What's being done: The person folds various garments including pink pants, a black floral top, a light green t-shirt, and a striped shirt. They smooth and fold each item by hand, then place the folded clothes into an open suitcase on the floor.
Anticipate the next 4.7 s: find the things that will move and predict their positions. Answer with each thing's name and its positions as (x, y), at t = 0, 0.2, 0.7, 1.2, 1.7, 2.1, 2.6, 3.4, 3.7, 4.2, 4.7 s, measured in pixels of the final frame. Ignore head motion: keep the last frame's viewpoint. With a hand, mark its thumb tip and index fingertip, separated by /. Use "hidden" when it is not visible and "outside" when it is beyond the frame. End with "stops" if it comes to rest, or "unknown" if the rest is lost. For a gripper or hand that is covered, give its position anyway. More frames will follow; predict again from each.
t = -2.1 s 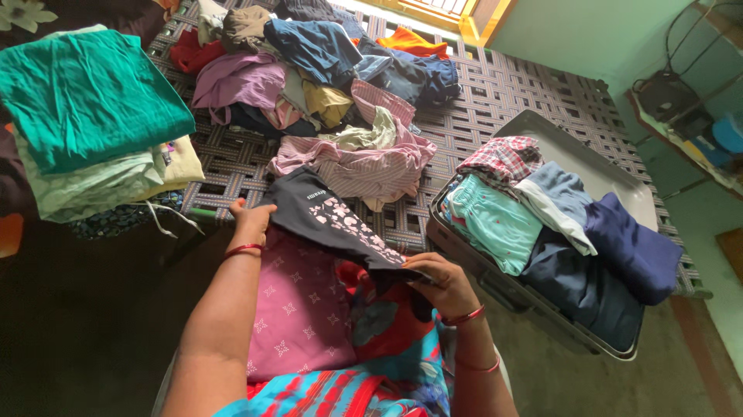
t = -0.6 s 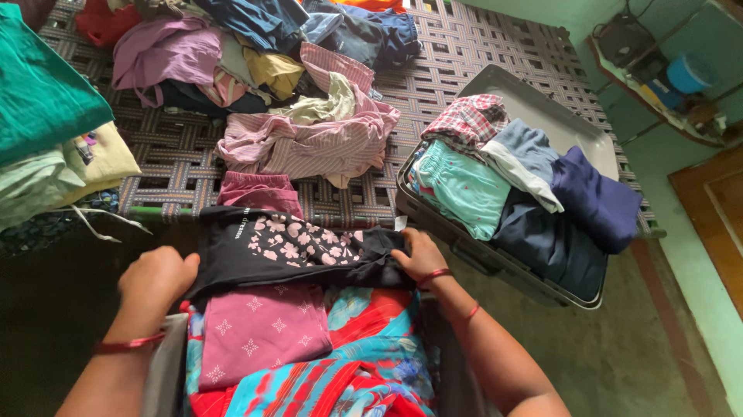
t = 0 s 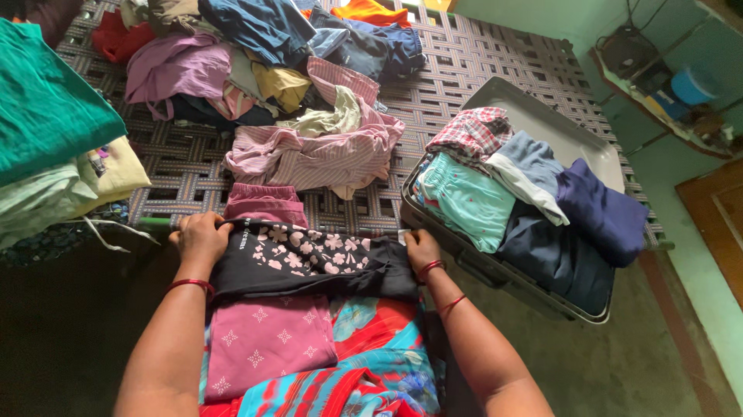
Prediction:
black floral top: (313, 262) (310, 261) (307, 261) (308, 264) (289, 260) (264, 265) (264, 259) (257, 260) (256, 235) (263, 209) (278, 265)
left hand: (231, 227)/(220, 223) (231, 222)/(222, 220) (245, 211)/(230, 203) (301, 274)/(285, 247) (243, 223)/(263, 223) (227, 225)/(229, 235) (222, 251)/(204, 238) (301, 280)/(304, 270) (223, 227)/(230, 211) (205, 216)/(219, 203) (235, 260)/(235, 234)
right hand: (405, 232)/(408, 234) (383, 249)/(388, 242) (379, 253)/(379, 237) (393, 271)/(412, 248) (348, 228)/(356, 196) (269, 246)/(257, 215) (299, 270)/(323, 237) (324, 240)/(329, 217) (308, 241)/(307, 195) (303, 226)/(292, 210) (315, 271)/(304, 265)

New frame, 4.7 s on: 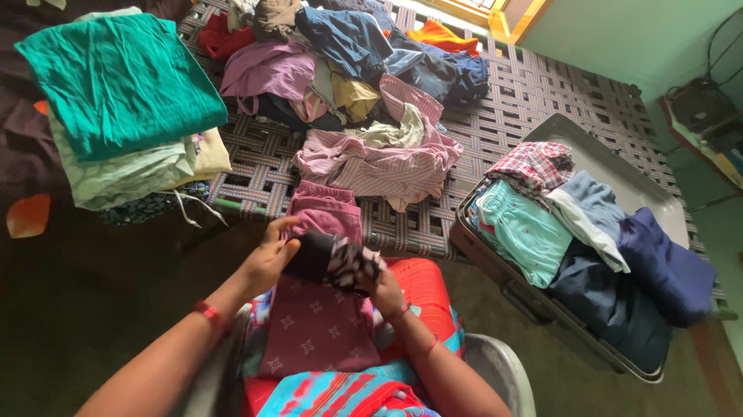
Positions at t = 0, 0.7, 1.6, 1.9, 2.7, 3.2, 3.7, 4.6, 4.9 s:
black floral top: (331, 261) (335, 270) (334, 240) (326, 247) (328, 225) (329, 229) (327, 225) hidden hidden
pink patterned pants: (319, 313) (319, 313) (319, 313) (319, 313) (318, 302) (318, 312) (317, 306) (333, 225) (327, 227)
left hand: (297, 248)/(299, 225) (306, 260)/(316, 242) (314, 240)/(314, 258) (312, 219)/(343, 236) (281, 217)/(279, 216) (318, 247)/(309, 234) (297, 367)/(310, 342) (331, 184)/(316, 167) (312, 217)/(269, 204)
right hand: (361, 272)/(351, 265) (369, 251)/(365, 253) (345, 257)/(342, 238) (371, 237)/(351, 237) (340, 228)/(341, 215) (343, 237)/(353, 226) (310, 269)/(305, 241) (366, 221)/(350, 226) (365, 218)/(357, 224)

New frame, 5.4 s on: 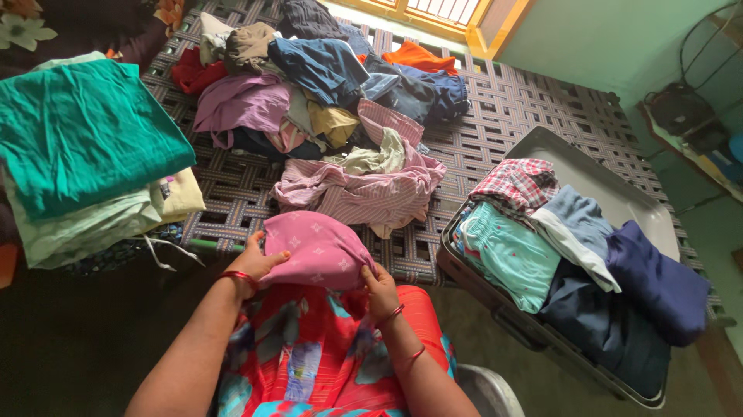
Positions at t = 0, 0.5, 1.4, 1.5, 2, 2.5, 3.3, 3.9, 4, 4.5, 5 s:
pink patterned pants: (316, 250) (313, 256) (457, 246) (537, 228) (496, 232) (494, 230) (508, 242) (503, 246) (506, 245) (503, 239) (501, 241)
pink striped shirt: (365, 195) (365, 195) (365, 195) (365, 195) (365, 195) (365, 195) (365, 195) (362, 195) (362, 194) (391, 224) (375, 263)
left hand: (289, 256)/(261, 235) (293, 263)/(257, 235) (352, 251)/(355, 255) (357, 252)/(360, 255) (440, 251)/(434, 236) (481, 274)/(481, 231) (462, 288)/(469, 257) (335, 234)/(329, 222) (341, 238)/(335, 228) (401, 346)/(407, 339) (368, 397)/(386, 379)
right hand: (365, 267)/(360, 267) (304, 312)/(315, 256) (515, 257)/(489, 234) (564, 246)/(551, 227) (460, 262)/(492, 231) (491, 209)/(503, 194) (469, 221)/(480, 204) (467, 219)/(479, 201) (467, 219)/(479, 201) (459, 220)/(471, 204) (370, 300)/(368, 287)

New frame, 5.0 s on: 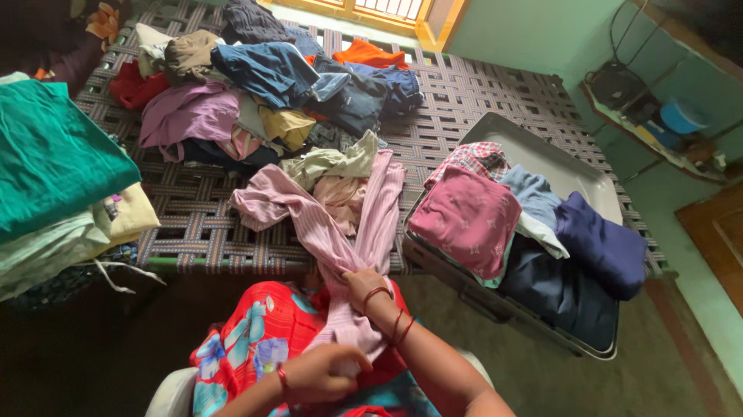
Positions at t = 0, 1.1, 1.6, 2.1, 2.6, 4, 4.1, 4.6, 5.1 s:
pink striped shirt: (342, 255) (299, 277) (270, 180) (254, 205) (248, 205) (192, 233) stops
light green printed t-shirt: (331, 162) (331, 162) (331, 162) (331, 162) (324, 146) (371, 240) (387, 253) (429, 245) (368, 298)
left hand: (349, 387)/(366, 367) (278, 269)/(285, 245) (264, 194)/(239, 155) (314, 268)/(291, 239) (311, 263)/(286, 238) (243, 232)/(250, 228) (262, 230)/(264, 227) (346, 288)/(332, 257) (100, 233)/(133, 209)
right hand: (346, 295)/(343, 283) (337, 288)/(341, 280) (348, 282)/(351, 273) (347, 221)/(350, 210) (352, 139)/(338, 140) (443, 201)/(443, 201) (461, 204)/(458, 208) (545, 153)/(554, 153) (715, 216)/(706, 223)

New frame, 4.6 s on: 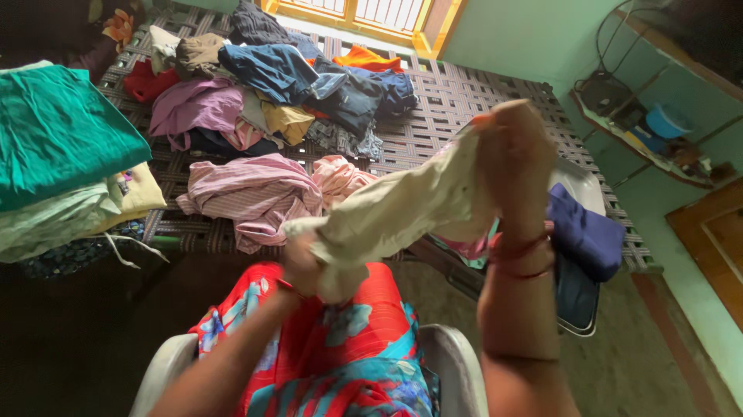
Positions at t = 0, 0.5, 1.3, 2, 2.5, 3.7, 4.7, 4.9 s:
light green printed t-shirt: (401, 208) (338, 226) (282, 225) (290, 227) (291, 229) (282, 234) (309, 301) (308, 302)
left hand: (332, 258)/(321, 231) (125, 177)/(150, 163) (268, 281)/(240, 263) (246, 304)/(244, 287) (261, 316)/(251, 295) (198, 332)/(216, 311) outside (225, 373)/(220, 363)
right hand: (488, 121)/(496, 121) (626, 169)/(622, 177) (329, 304)/(328, 274) (395, 283)/(392, 280) (376, 299)/(373, 280) (373, 305)/(381, 277) (443, 375)/(433, 381) (417, 352)/(407, 337)

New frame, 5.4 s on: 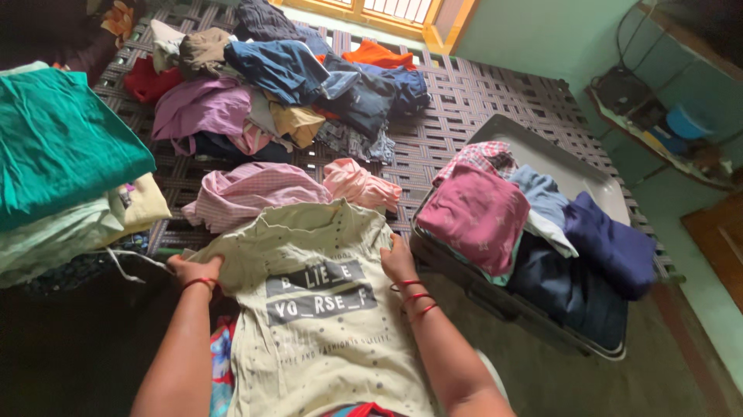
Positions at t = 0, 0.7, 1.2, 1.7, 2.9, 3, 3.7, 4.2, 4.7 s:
left hand: (222, 254)/(179, 253) (202, 224)/(201, 223) (224, 223)/(215, 207) (312, 256)/(311, 235) (282, 237)/(278, 236) (282, 239)/(278, 236) (326, 269)/(327, 251) (325, 266)/(327, 262) (315, 269)/(326, 249)
right hand: (381, 241)/(392, 227) (377, 229)/(392, 222) (374, 219)/(406, 197) (319, 264)/(325, 231) (290, 288)/(301, 274) (304, 278)/(308, 268) (335, 265)/(337, 259) (331, 278)/(340, 259) (320, 298)/(319, 292)

